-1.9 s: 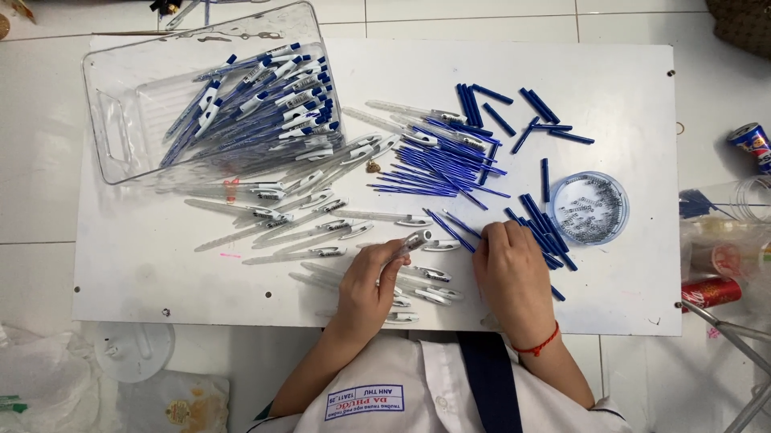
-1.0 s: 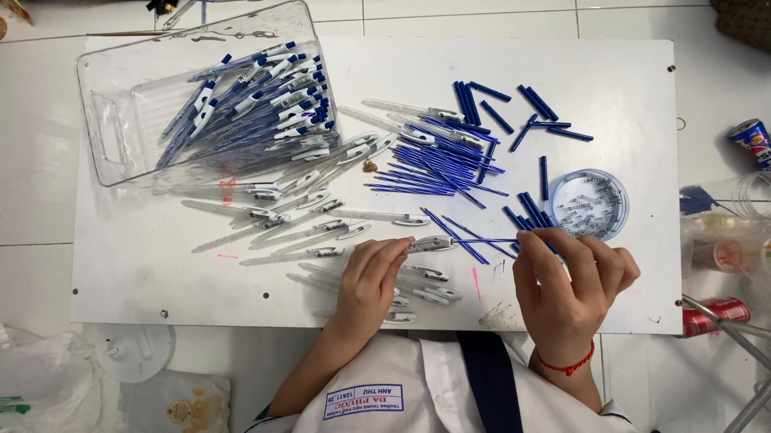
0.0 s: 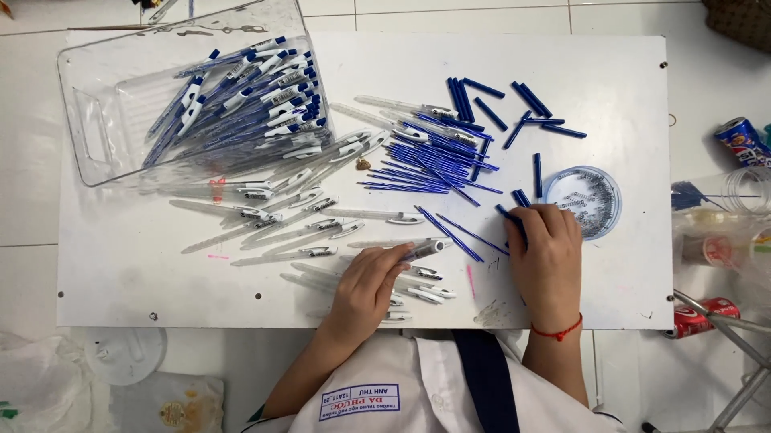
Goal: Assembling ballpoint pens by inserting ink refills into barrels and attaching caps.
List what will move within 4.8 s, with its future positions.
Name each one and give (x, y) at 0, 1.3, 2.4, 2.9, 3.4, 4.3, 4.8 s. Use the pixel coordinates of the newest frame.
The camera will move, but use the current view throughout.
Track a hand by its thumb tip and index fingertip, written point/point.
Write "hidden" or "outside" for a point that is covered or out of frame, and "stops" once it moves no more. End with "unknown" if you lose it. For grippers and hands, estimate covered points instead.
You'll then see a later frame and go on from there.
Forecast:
clear pen barrel with white clip: (408, 254) (425, 267) (433, 270) (434, 271) (435, 270) (164, 120) (178, 124)
clear pen barrel with white clip: hidden hidden hidden hidden hidden (327, 294) (351, 282)
dark blue pen cap tube: (516, 224) (486, 275) (492, 267) (491, 266) (491, 266) hidden hidden
left hand: (402, 264)/(412, 245) (417, 265)/(437, 254) (418, 270)/(438, 263) (418, 271)/(436, 262) (416, 271)/(434, 261) (214, 143)/(195, 109) (375, 300)/(380, 274)
right hand: (512, 218)/(513, 215) (482, 276)/(484, 252) (488, 266)/(488, 277) (491, 270)/(487, 274) (488, 270)/(484, 262) (491, 263)/(487, 232) (529, 245)/(523, 224)

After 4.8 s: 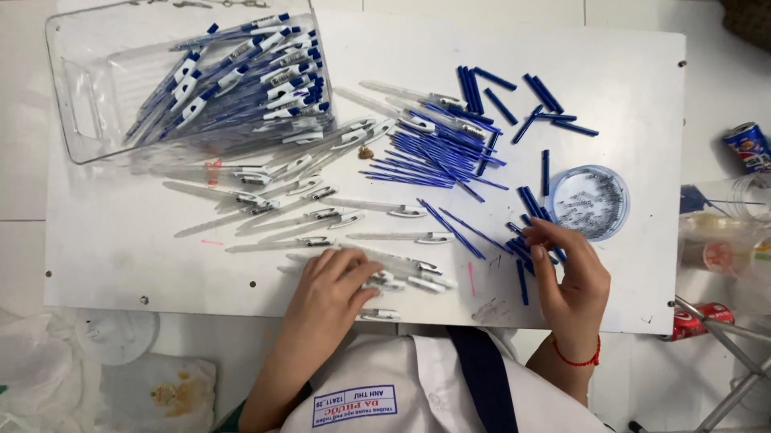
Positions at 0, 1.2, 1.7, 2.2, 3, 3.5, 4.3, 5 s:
clear pen barrel with white clip: (352, 274) (400, 272) (407, 270) (413, 266) (415, 271) (415, 269) stops
thin blue ink refill: (475, 231) (475, 231) (475, 231) (475, 231) (475, 231) (477, 232) (510, 279) (497, 280)
small metal spring: hidden hidden (605, 198) (465, 273) (453, 283) hidden hidden hidden
left hand: (376, 294)/(382, 268) (416, 282)/(415, 278) (425, 276)/(424, 273) (435, 272)/(437, 268) (432, 277)/(437, 270) (432, 272)/(434, 270) (428, 264)/(431, 259) (430, 261)/(431, 257)
right hand: (539, 245)/(535, 223) (565, 215)/(571, 197) (620, 204)/(617, 201) (480, 280)/(476, 276) (450, 302)/(459, 294) (507, 251)/(508, 242) (555, 285)/(557, 289) (546, 287)/(547, 292)

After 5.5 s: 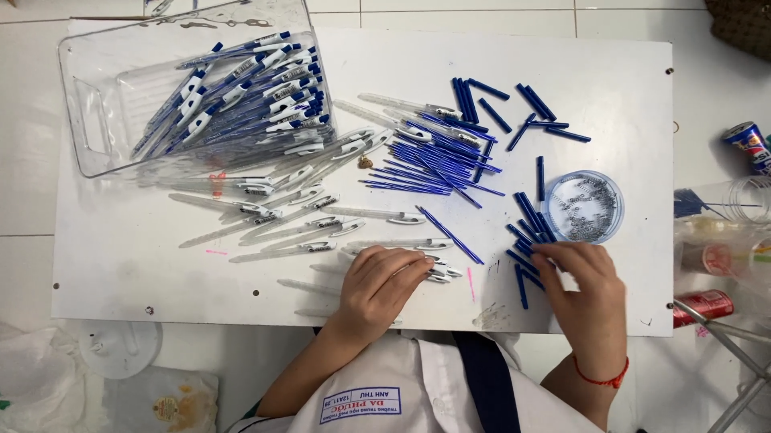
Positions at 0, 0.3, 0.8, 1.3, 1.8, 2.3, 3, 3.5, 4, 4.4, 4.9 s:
clear pen barrel with white clip: (412, 268) (414, 268) (409, 269) (414, 269) (416, 272) (412, 277) (413, 278) (414, 281) (328, 226) (206, 99) (179, 84)
dark blue pen cap tube: (525, 263) (527, 260) (524, 251) (475, 282) (479, 290) (466, 292) (462, 290) (464, 290) (376, 214) hidden hidden
left hand: (427, 265)/(429, 261) (428, 265)/(430, 261) (427, 266)/(430, 262) (432, 272)/(432, 267) (434, 279)/(437, 277) (432, 285)/(433, 279) (429, 293)/(436, 285) (435, 290)/(436, 285) (368, 223)/(346, 217) (258, 109)/(246, 76) (339, 295)/(353, 285)
right hand: (536, 261)/(537, 249) (519, 257)/(520, 246) (518, 250)/(521, 244) (472, 284)/(469, 275) (460, 300)/(475, 273) (466, 297)/(468, 293) (461, 296)/(463, 290) (464, 294)/(465, 284) (476, 280)/(474, 256) (460, 284)/(456, 257) (504, 258)/(500, 238)

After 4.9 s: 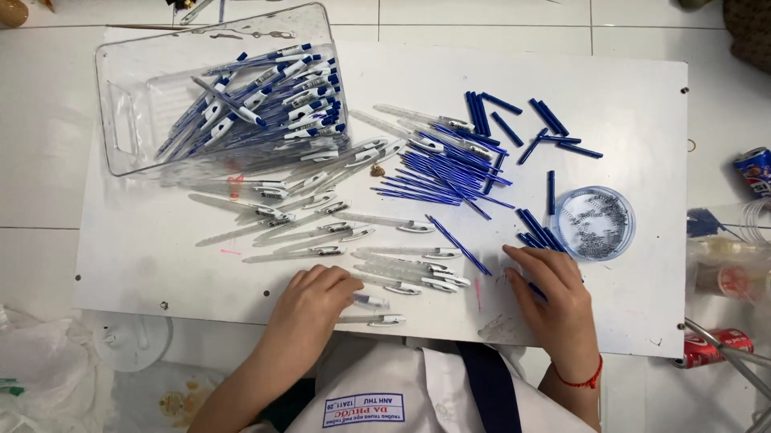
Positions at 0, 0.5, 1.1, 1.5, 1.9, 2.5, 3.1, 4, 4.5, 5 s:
clear pen barrel with white clip: (349, 297) (391, 269) (406, 254) (420, 263) (426, 268) (426, 274) (429, 271) (438, 267) (445, 271) (439, 264)
small metal spring: hidden hidden hidden hidden hidden hidden (594, 224) (493, 241) (477, 249) hidden
left hand: (347, 300)/(362, 290) (387, 279)/(396, 270) (405, 260)/(413, 252) (419, 271)/(428, 255) (424, 274)/(433, 264) (424, 275)/(436, 258) (425, 274)/(435, 257) (427, 273)/(444, 258) (434, 276)/(451, 262) (425, 271)/(440, 258)
right hand: (512, 271)/(509, 251) (574, 247)/(575, 225) (581, 251)/(575, 239) (599, 239)/(599, 235) (590, 239)/(594, 237) (621, 242)/(621, 245) (597, 237)/(598, 224) (512, 244)/(503, 245) (491, 252)/(483, 249) (483, 263)/(478, 237)

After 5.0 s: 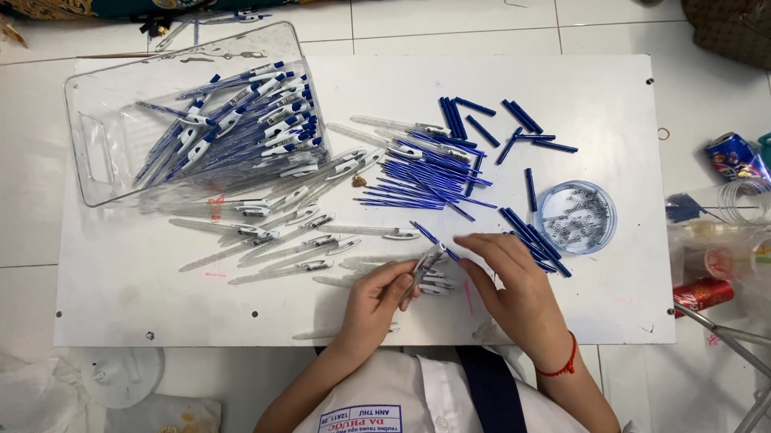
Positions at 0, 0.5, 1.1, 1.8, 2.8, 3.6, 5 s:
clear pen barrel with white clip: (422, 271) (416, 266) (422, 275) (434, 300) (419, 280) (419, 286) (432, 307)
thin blue ink refill: (445, 249) (476, 234) (500, 254) hidden hidden hidden hidden
dark blue pen cap tube: hidden hidden hidden hidden (471, 248) (478, 270) (495, 304)
left hand: (409, 278)/(423, 264) (400, 273)/(416, 257) (412, 282)/(426, 267) (432, 303)/(445, 290) (419, 290)/(427, 270) (422, 293)/(427, 273) (433, 315)/(441, 293)
right hand: (464, 265)/(457, 240) (505, 258)/(505, 247) (566, 250)/(560, 249) (482, 294)/(461, 248) (493, 252)/(485, 248) (503, 268)/(490, 263) (498, 311)/(495, 311)

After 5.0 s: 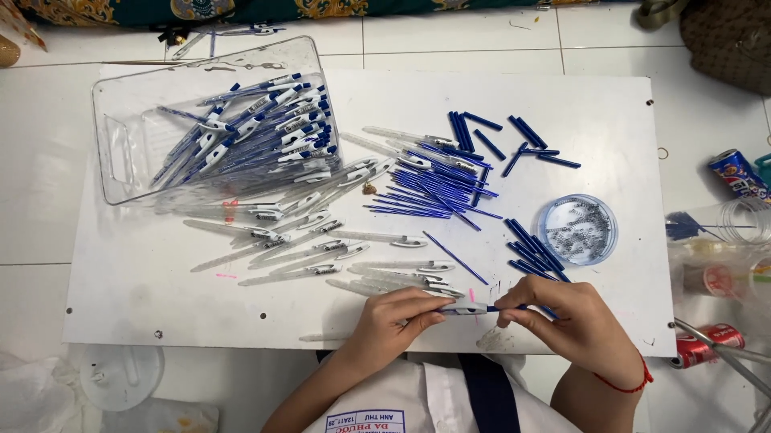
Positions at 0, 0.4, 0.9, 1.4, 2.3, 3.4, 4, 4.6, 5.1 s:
clear pen barrel with white clip: (442, 310) (441, 310) (441, 298) (444, 299) (446, 304) (448, 300) (357, 265) hidden hidden
dark blue pen cap tube: (505, 309) (503, 310) (505, 288) (503, 297) (503, 310) (498, 297) hidden hidden hidden
left hand: (443, 319)/(451, 298) (442, 318)/(447, 299) (441, 306)/(443, 285) (444, 305)/(445, 286) (447, 306)/(447, 297) (449, 306)/(448, 293) (376, 272)/(375, 261) (240, 172)/(244, 154) (384, 333)/(386, 318)
right hand: (508, 315)/(505, 315) (499, 318)/(489, 308) (513, 291)/(513, 282) (512, 298)/(513, 293) (515, 317)/(512, 314) (500, 303)/(497, 289) (549, 286)/(547, 286) (536, 279)/(532, 278) (567, 255)/(568, 235)

